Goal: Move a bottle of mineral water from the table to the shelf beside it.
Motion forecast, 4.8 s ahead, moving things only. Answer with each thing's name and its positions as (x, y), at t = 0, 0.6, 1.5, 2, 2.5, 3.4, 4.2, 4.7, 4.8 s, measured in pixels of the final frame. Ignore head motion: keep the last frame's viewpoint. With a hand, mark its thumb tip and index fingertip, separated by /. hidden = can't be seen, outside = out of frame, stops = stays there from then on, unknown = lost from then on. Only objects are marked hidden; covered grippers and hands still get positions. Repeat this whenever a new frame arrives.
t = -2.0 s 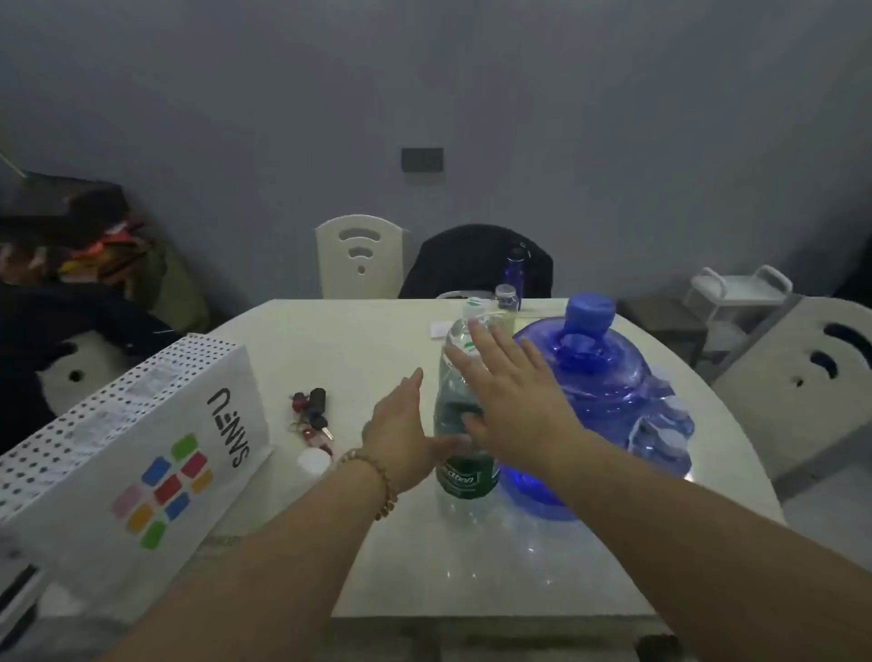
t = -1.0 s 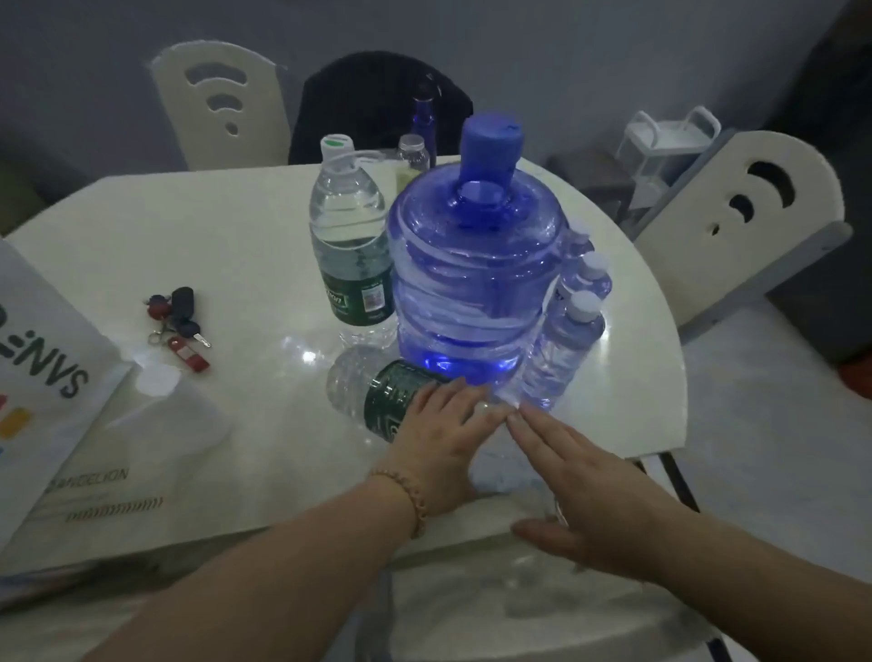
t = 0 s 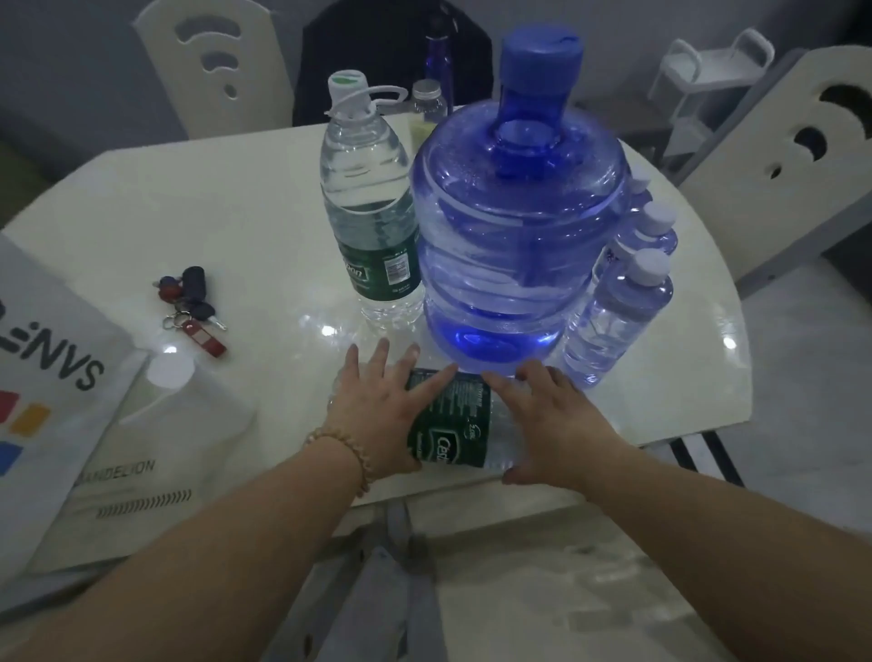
large clear water bottle with green label: (452, 418) (532, 435) outside outside outside outside (782, 26) (747, 52) (744, 55)
left hand: (435, 456)/(454, 354) (501, 480)/(530, 377) outside outside outside (865, 35)/outside (765, 23)/(798, 3) (727, 50)/(765, 37) (723, 51)/(758, 41)
right hand: (504, 481)/(484, 368) (598, 501)/(566, 373) outside outside outside outside (799, 23)/outside (756, 40)/(777, 29) (753, 43)/(773, 32)

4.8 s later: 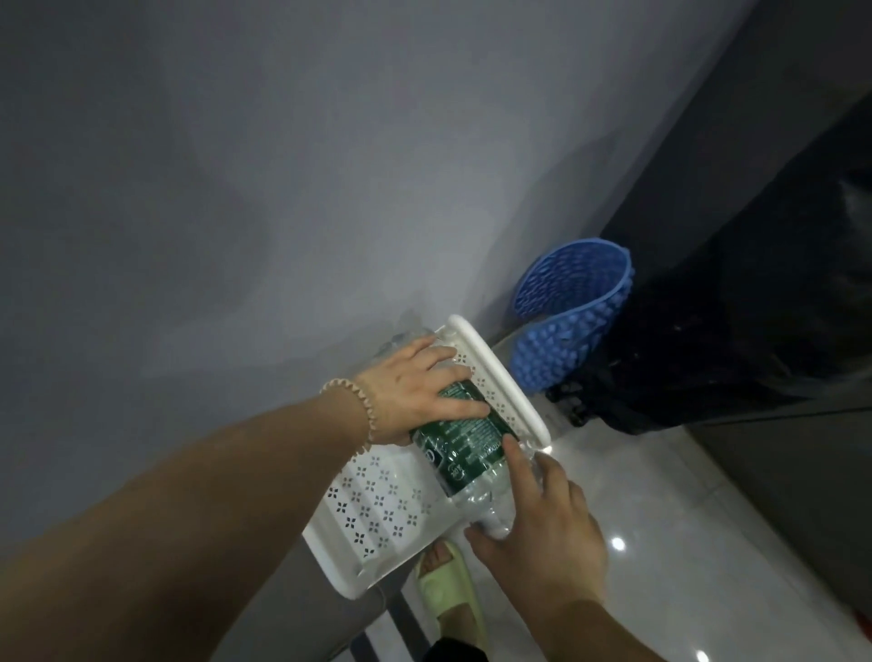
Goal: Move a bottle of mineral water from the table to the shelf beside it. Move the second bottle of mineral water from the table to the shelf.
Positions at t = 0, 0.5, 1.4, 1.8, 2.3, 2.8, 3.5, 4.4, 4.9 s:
large clear water bottle with green label: (466, 444) (473, 439) (426, 469) stops
left hand: (408, 425)/(487, 402) (416, 423)/(490, 380) (506, 534)/(480, 443) outside unknown
right hand: (462, 517)/(512, 426) (467, 529)/(501, 439) (556, 574)/(557, 463) outside unknown

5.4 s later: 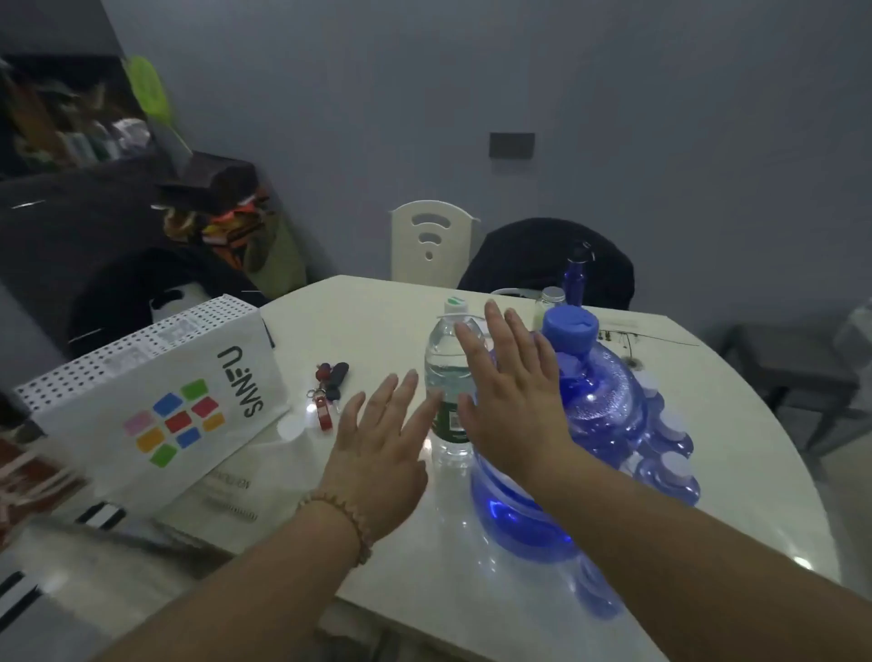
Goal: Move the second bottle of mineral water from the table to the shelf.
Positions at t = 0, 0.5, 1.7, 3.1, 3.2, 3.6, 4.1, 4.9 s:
large clear water bottle with green label: (451, 375) (440, 393) (428, 494) (432, 531) (439, 540) (598, 638) outside outside
left hand: (416, 478)/(428, 394) (392, 378)/(402, 321) (431, 581)/(478, 535) (377, 531)/(433, 481) (382, 546)/(436, 491) (528, 655)/(604, 582) unknown
right hand: (457, 397)/(464, 326) (412, 323)/(431, 283) (447, 592)/(473, 531) (414, 571)/(438, 483) (424, 588)/(445, 492) outside/(634, 611) unknown

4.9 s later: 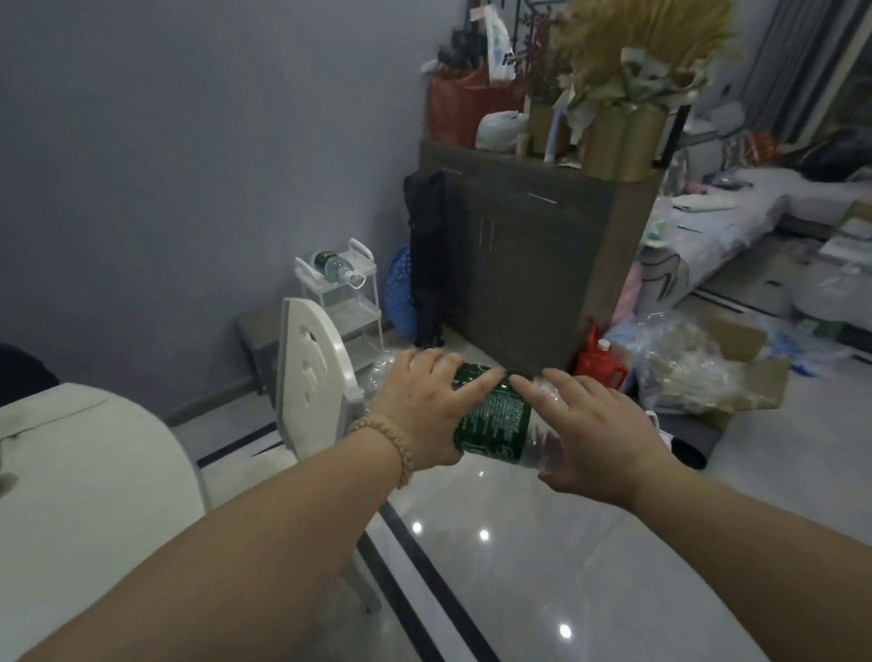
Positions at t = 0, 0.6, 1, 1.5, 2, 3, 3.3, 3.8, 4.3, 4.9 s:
large clear water bottle with green label: (499, 416) (456, 301) (400, 275) (385, 236) (361, 232) (353, 258) stops
left hand: (468, 445)/(497, 364) (448, 312)/(454, 261) (393, 281)/(396, 243) (378, 242)/(382, 212) (349, 234)/(362, 212) (340, 257)/(361, 246) (339, 255)/(360, 245) (344, 254)/(336, 246) (349, 241)/(341, 224) (353, 199)/(336, 171)
right hand: (540, 481)/(516, 376) (490, 314)/(462, 265) (422, 279)/(402, 241) (398, 237)/(386, 208) (369, 232)/(367, 213) (347, 254)/(360, 237) (345, 255)/(357, 239) (344, 257)/(354, 241) (350, 239)/(351, 219) (355, 201)/(347, 175)

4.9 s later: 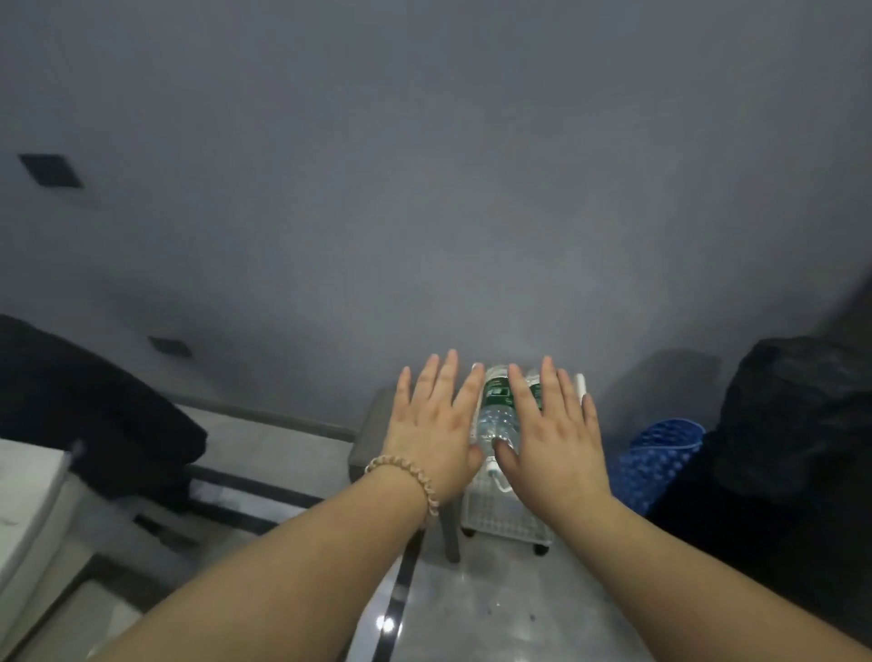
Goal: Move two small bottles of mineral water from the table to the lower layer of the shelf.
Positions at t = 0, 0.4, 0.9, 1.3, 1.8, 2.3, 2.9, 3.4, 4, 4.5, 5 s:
left hand: (484, 433)/(479, 353) (283, 627)/(255, 508) outside unknown
right hand: (494, 436)/(514, 364) (277, 634)/(318, 518) outside unknown

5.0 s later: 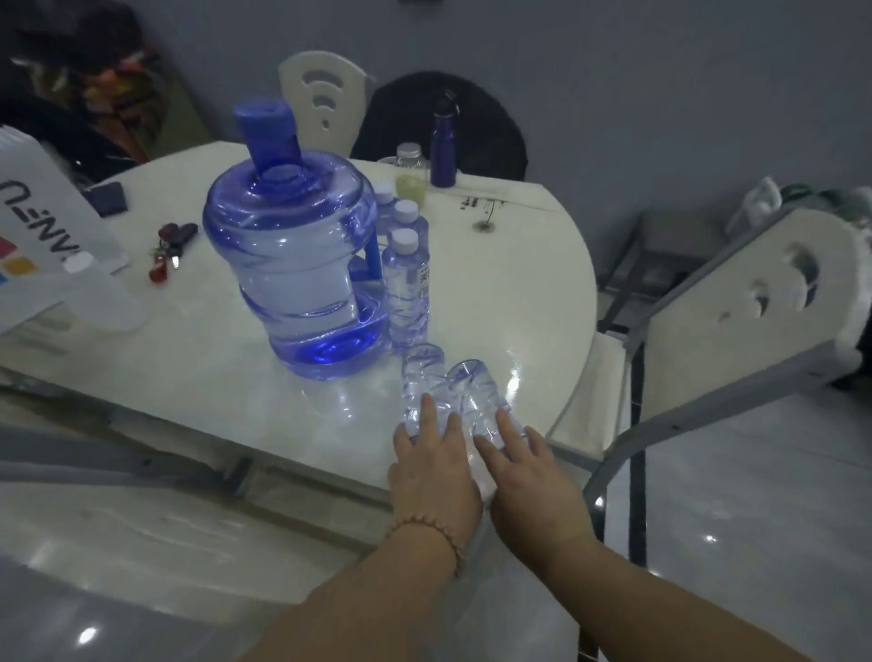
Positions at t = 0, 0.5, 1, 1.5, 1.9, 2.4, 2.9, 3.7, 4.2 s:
small clear water bottle with white cap: (428, 396) (818, 182) outside outside outside (844, 264) (780, 279) stops
small clear water bottle with white cap: (481, 405) outside outside outside outside (861, 276) (801, 286) (802, 277) (798, 276)
left hand: (456, 467)/(453, 401) outside outside outside outside outside/(861, 263) (791, 304)/(791, 284) (790, 290)/(791, 274) (778, 298)/(788, 283)
right hand: (497, 484)/(476, 422) outside outside outside outside outside (796, 317)/(798, 298) (798, 293)/(795, 281) (788, 300)/(793, 286)

